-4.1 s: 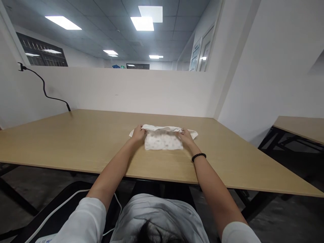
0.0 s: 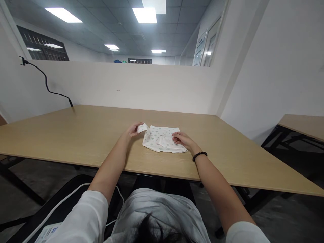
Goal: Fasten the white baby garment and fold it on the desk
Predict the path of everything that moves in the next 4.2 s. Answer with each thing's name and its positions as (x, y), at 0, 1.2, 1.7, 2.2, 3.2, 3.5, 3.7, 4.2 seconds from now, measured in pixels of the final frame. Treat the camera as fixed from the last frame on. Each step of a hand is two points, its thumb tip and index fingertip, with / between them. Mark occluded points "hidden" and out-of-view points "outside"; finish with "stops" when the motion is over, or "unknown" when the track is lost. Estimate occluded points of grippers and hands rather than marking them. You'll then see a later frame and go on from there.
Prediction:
white patterned baby garment: (163, 139) (164, 139) (164, 139) (164, 138) (166, 161) (166, 162) (166, 162) (169, 146)
left hand: (145, 124)/(144, 126) (159, 140)/(159, 134) (160, 140)/(161, 134) (163, 143)/(164, 137) (139, 173)/(150, 171) (143, 169)/(147, 172) (144, 169)/(146, 170) (155, 136)/(153, 133)
right hand: (172, 135)/(173, 135) (171, 142)/(170, 137) (167, 140)/(166, 137) (160, 144)/(162, 136) (194, 184)/(181, 171) (192, 178)/(187, 175) (190, 177)/(187, 175) (187, 138)/(186, 141)

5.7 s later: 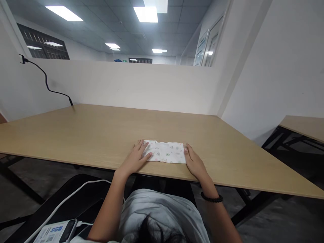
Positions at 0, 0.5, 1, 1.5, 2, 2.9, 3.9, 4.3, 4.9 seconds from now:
left hand: (151, 154)/(148, 144) (144, 150)/(144, 147) (141, 151)/(144, 150) (147, 157)/(148, 147) (149, 158)/(153, 146) (150, 163)/(146, 151) (139, 160)/(136, 165) (137, 162)/(136, 166) (155, 178)/(153, 158)
right hand: (186, 150)/(186, 144) (182, 154)/(182, 148) (187, 156)/(183, 149) (181, 157)/(179, 149) (179, 155)/(176, 146) (179, 155)/(183, 148) (189, 162)/(193, 168) (191, 166)/(193, 170) (170, 170)/(174, 157)

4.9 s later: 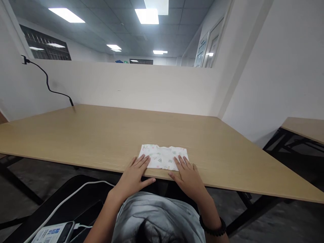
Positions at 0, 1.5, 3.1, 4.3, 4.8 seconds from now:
white patterned baby garment: (164, 157) (163, 231) (161, 220) (164, 217) (165, 207)
left hand: (154, 180)/(152, 160) (168, 223)/(169, 220) unknown

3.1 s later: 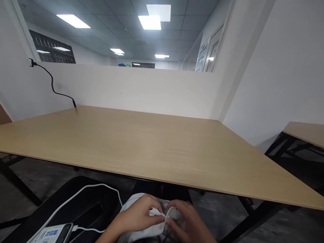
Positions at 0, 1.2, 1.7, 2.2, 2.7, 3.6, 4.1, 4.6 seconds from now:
white patterned baby garment: (159, 223) (163, 220) (164, 210) (164, 215) (161, 221) (152, 219) (168, 207) (166, 225)
right hand: (169, 219)/(168, 211) (177, 206)/(176, 209) (184, 201)/(183, 201) (183, 212)/(182, 215) (171, 209)/(169, 207) (158, 219)/(156, 223) (227, 199)/(221, 200) (209, 231)/(205, 235)

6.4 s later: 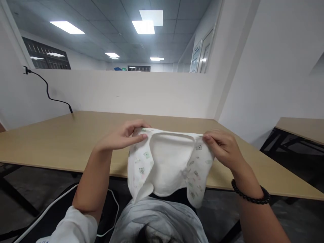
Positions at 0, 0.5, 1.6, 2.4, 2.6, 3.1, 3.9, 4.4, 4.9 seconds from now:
white patterned baby garment: (169, 163) (169, 156) (164, 157) (162, 155) stops
left hand: (149, 136)/(150, 136) (154, 128)/(149, 129) (155, 140)/(156, 140) (158, 146)/(155, 147) (159, 143)/(158, 143) (159, 150)/(160, 143) (159, 146)/(160, 147) (158, 148)/(161, 147) (160, 143)/(160, 144)
right hand: (204, 136)/(208, 148) (178, 123)/(183, 130) (169, 141)/(175, 143) (166, 140)/(168, 143) (163, 146)/(164, 147) (167, 157)/(170, 153) (164, 146)/(162, 146) (164, 143)/(163, 143) (163, 144)/(163, 143)

